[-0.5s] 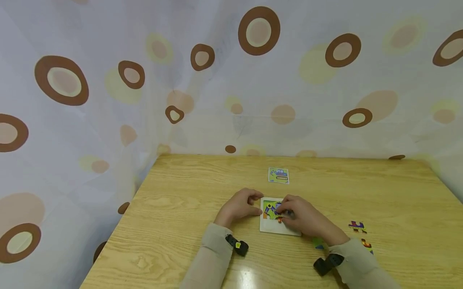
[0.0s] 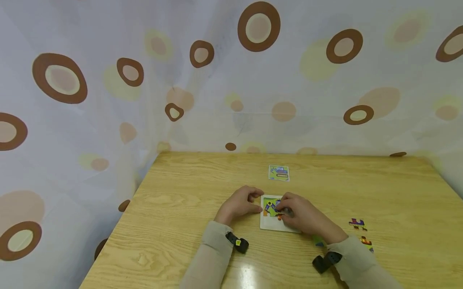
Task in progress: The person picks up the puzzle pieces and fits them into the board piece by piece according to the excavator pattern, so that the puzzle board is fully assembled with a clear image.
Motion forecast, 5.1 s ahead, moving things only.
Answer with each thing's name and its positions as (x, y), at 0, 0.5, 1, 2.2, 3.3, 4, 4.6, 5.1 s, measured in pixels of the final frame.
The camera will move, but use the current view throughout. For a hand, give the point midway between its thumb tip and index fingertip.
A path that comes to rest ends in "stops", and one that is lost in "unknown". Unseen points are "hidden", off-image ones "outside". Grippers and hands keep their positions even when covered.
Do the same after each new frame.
purple, red and black puzzle piece: (357, 224) (357, 224) (357, 224) hidden (357, 222) (357, 223) (343, 216) (319, 211)
right hand: (282, 211) (282, 210) (282, 209) (328, 206) (358, 219) (356, 221) (343, 215) (320, 212)

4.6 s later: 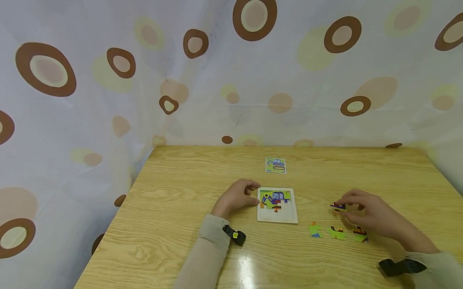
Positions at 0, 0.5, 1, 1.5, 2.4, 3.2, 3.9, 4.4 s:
purple, red and black puzzle piece: (339, 208) (315, 204) (293, 205) (286, 204) stops
right hand: (339, 207) (317, 205) (296, 205) (288, 205) (287, 205) (298, 205) (308, 221) (313, 228)

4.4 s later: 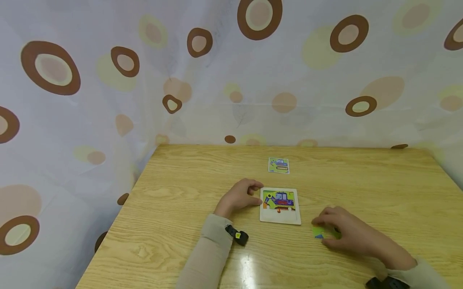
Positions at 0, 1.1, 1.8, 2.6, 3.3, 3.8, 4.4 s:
green puzzle piece with blue corner and orange tab: (318, 232) (316, 232) (306, 225) (276, 212) (268, 212) stops
right hand: (316, 229) (316, 229) (308, 221) (281, 214) (273, 211) (273, 212) (279, 211)

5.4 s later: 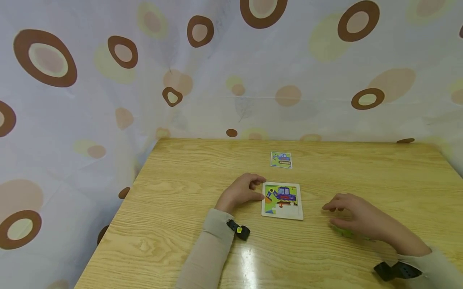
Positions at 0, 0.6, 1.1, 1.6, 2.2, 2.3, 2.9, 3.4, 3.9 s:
green edge puzzle piece with track pattern: (346, 233) (344, 229) (344, 230) (334, 226) (321, 219) (317, 218) (299, 213) (284, 209) (281, 208)
right hand: (326, 213) (338, 225) (338, 226) (331, 224) (319, 217) (315, 217) (299, 213) (286, 209) (282, 208)

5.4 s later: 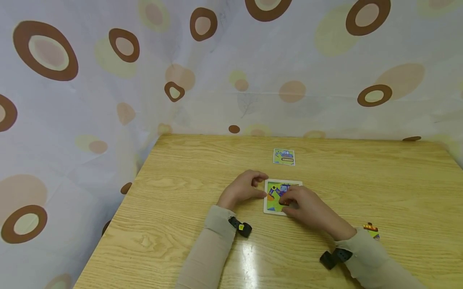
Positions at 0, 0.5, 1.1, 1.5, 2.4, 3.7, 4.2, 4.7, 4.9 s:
green corner puzzle piece with orange track: (372, 230) (372, 230) hidden hidden (371, 230) (354, 221) (331, 213) (309, 211) (302, 208)
right hand: (284, 205) (288, 203) (312, 203) (326, 207) (360, 223) (350, 219) (328, 210) (311, 211) (303, 209)

